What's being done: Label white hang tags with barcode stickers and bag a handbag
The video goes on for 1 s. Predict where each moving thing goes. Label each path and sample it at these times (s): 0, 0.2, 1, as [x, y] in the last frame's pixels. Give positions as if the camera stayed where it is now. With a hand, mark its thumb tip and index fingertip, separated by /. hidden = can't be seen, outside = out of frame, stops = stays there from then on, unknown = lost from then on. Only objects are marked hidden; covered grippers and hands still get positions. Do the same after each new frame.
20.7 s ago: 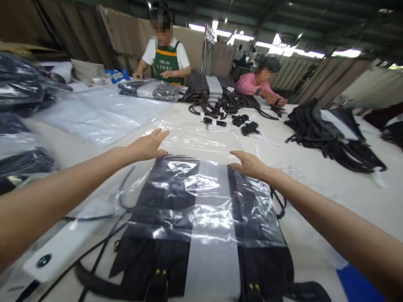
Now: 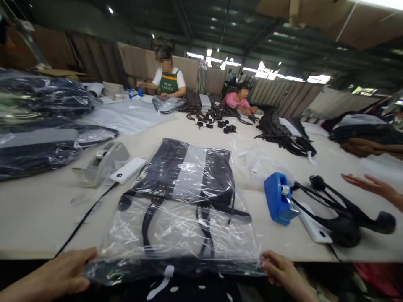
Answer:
black handbag with grey stripe: [191, 174] [191, 173] [194, 165]
clear plastic packing bag: [184, 210] [185, 208] [192, 195]
right hand: [262, 259]/[262, 265] [267, 252]/[262, 239] [225, 181]/[226, 175]

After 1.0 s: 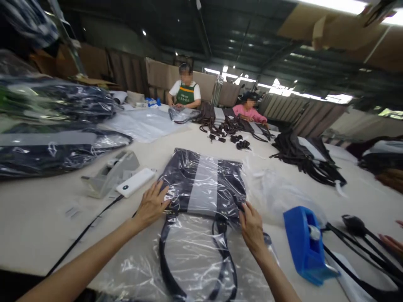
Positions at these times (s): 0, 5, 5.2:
clear plastic packing bag: [198, 220] [211, 218] [197, 222]
crumpled translucent plastic bag: [278, 191] [311, 191] [302, 196]
left hand: [168, 195]/[168, 184] [281, 176]/[300, 171] [233, 174]/[239, 169]
right hand: [238, 209]/[240, 201] [200, 200]/[200, 194] [198, 202]/[197, 195]

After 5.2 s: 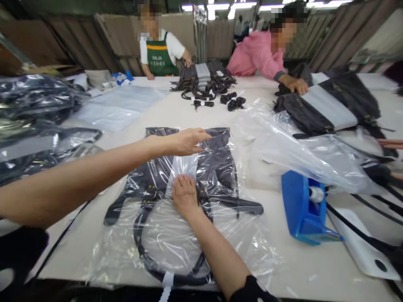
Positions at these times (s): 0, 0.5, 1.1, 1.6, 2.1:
black handbag with grey stripe: [186, 164] [174, 173] [173, 177] [170, 183] [180, 169]
clear plastic packing bag: [179, 206] [170, 212] [171, 214] [129, 271] [109, 269]
left hand: [202, 149]/[213, 140] [155, 219]/[161, 201] [159, 281]/[153, 278] [102, 220]/[114, 220] [84, 205]/[99, 211]
right hand: [174, 187]/[174, 179] [200, 197]/[196, 189] [209, 264]/[214, 252] [195, 248]/[188, 234] [209, 202]/[209, 197]

